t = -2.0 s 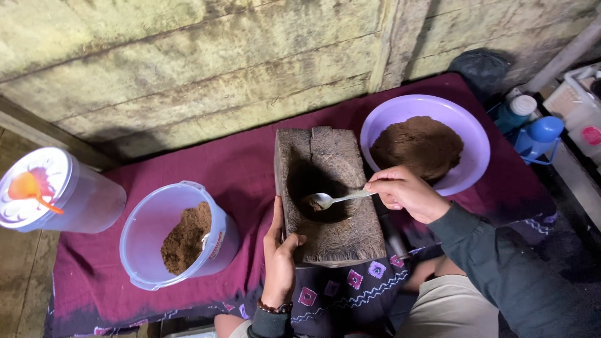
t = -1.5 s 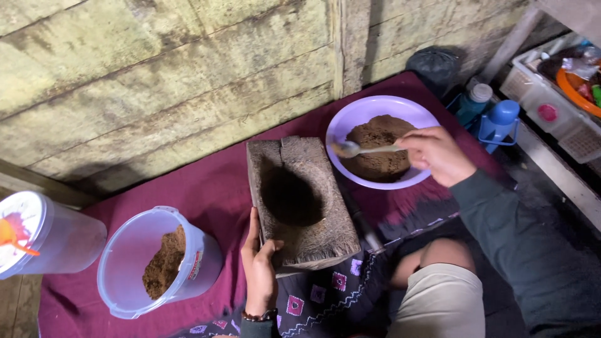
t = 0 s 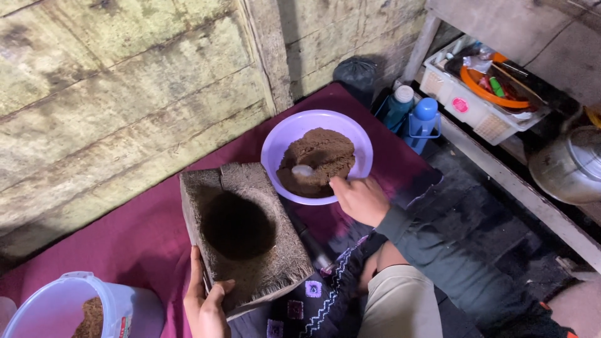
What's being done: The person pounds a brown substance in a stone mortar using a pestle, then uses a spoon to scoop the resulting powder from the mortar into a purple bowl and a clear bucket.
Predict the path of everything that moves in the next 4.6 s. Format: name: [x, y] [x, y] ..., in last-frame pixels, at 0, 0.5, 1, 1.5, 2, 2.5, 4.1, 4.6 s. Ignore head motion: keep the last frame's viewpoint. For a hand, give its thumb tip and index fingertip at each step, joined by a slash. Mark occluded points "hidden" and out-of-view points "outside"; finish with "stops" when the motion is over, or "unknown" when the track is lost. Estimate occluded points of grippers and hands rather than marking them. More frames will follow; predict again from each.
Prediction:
metal spoon: [317, 176] [337, 153] [349, 151] [322, 180] [343, 149] [346, 158] hidden [240, 188]
rectangular stone mortar: [242, 233] [242, 232] [246, 228] [246, 230] [243, 229] [240, 235] [207, 252] [207, 252]
clear bluish open bucket of brown powder: [80, 312] [80, 312] [80, 312] [80, 312] [80, 312] [80, 312] [80, 312] [84, 333]
left hand: [230, 284]/[196, 246] [230, 287]/[196, 246] [238, 282]/[200, 243] [237, 281]/[200, 244] [239, 281]/[201, 244] [236, 282]/[201, 247] [150, 334]/[154, 312] outside
right hand: [337, 184]/[343, 191] [354, 161]/[357, 161] [354, 159]/[360, 158] [341, 183]/[344, 183] [362, 159]/[364, 156] [369, 162]/[370, 158] unknown

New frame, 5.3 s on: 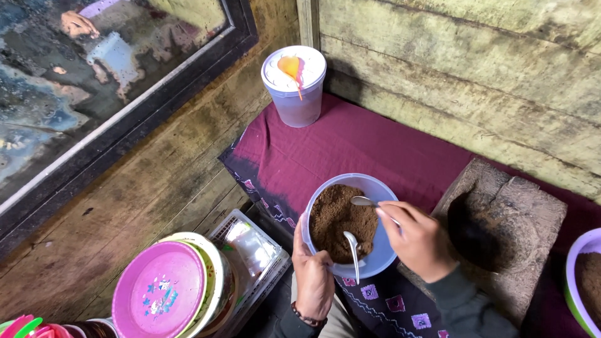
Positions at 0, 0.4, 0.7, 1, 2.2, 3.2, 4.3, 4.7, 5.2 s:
metal spoon: [376, 206] [354, 228] [342, 234] [348, 241] [379, 237] [530, 246] [374, 226] [349, 235] [353, 239]
clear bluish open bucket of brown powder: [351, 225] [351, 246] [348, 247] [350, 246] [353, 235] [356, 236] [353, 241] stops
left hand: [332, 264]/[308, 213] [322, 283]/[303, 225] [320, 281]/[302, 226] [320, 280]/[305, 225] [328, 257]/[312, 214] [331, 258]/[311, 212] [325, 266]/[314, 222] stops
right hand: [381, 213]/[380, 208] [355, 239]/[352, 226] [352, 247]/[347, 236] [356, 247]/[351, 239] [394, 239]/[387, 238] [555, 257]/[548, 249] [374, 246]/[374, 230] [359, 246]/[353, 238] [366, 238]/[358, 239]

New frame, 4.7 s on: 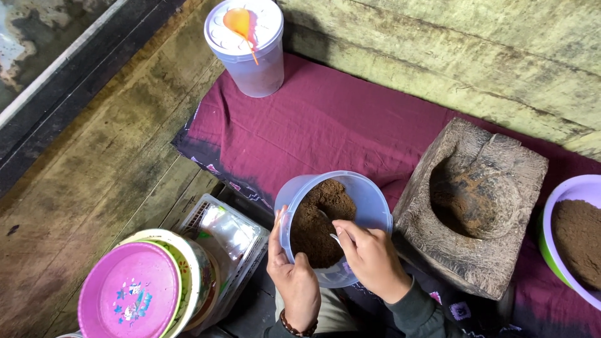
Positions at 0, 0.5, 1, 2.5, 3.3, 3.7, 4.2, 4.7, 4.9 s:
metal spoon: [329, 220] [334, 225] [361, 221] [470, 214] [498, 193] [371, 207] [344, 204] [330, 221] [334, 218]
left hand: [302, 260]/[287, 215] [303, 260]/[287, 214] [304, 258]/[285, 211] [308, 254]/[279, 205] [308, 255]/[279, 208] [306, 256]/[282, 209] [305, 258]/[285, 213] stops
right hand: [340, 232]/[333, 222] [348, 223]/[339, 224] [380, 219]/[369, 220] [501, 223]/[485, 213] [519, 233]/[519, 218] [385, 233]/[380, 218] [346, 220]/[344, 208] [341, 226]/[336, 220] [349, 220]/[342, 220]

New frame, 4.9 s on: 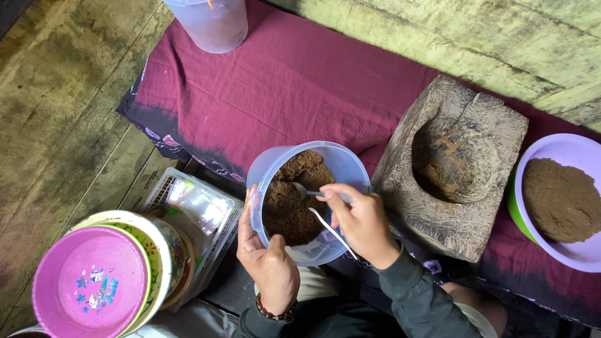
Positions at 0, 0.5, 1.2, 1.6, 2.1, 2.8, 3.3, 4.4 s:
metal spoon: [312, 192] [351, 191] [486, 180] [474, 165] [471, 161] [509, 167] [390, 134] hidden
clear bluish open bucket of brown powder: [309, 203] [310, 203] [313, 202] [313, 198] [303, 178] [319, 127] [321, 120] [321, 120]
left hand: [282, 243]/[257, 194] [282, 244]/[258, 194] [283, 240]/[248, 189] [284, 236]/[242, 185] [269, 216]/[232, 161] [282, 154]/[263, 109] [294, 167]/[252, 142] [425, 267]/[472, 204]
right hand: [328, 194]/[320, 194] [377, 190]/[365, 190] [520, 187]/[508, 182] [488, 188]/[485, 171] [479, 182]/[478, 167] [524, 197]/[518, 184] [407, 157]/[402, 146] [459, 145]/[485, 84]

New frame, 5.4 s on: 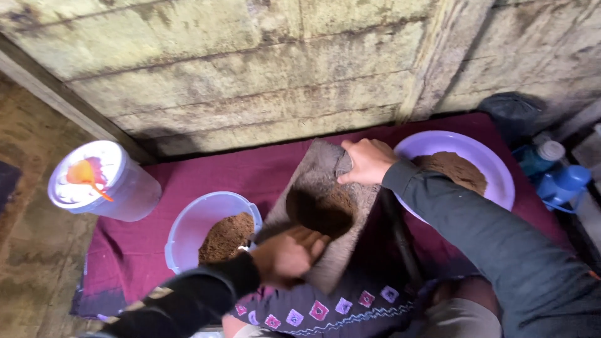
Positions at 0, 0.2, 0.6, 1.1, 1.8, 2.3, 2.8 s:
rectangular stone mortar: [321, 211] [327, 210] [330, 219] [334, 215] stops
dark rod pestle: [401, 239] [401, 239] [401, 239] [401, 239] [415, 251] [437, 274] [446, 287]
left hand: [304, 270]/[326, 239] [289, 246]/[309, 235] [270, 235]/[303, 237] [288, 306]/[314, 233] [327, 226]/[305, 203] [326, 225]/[303, 201] [314, 222]/[296, 202]
right hand: [338, 182]/[345, 146] [352, 188]/[373, 159] [359, 206]/[389, 188] [414, 225]/[421, 230] [405, 267]/[415, 261] [438, 295]/[431, 300] [472, 315]/[461, 316]

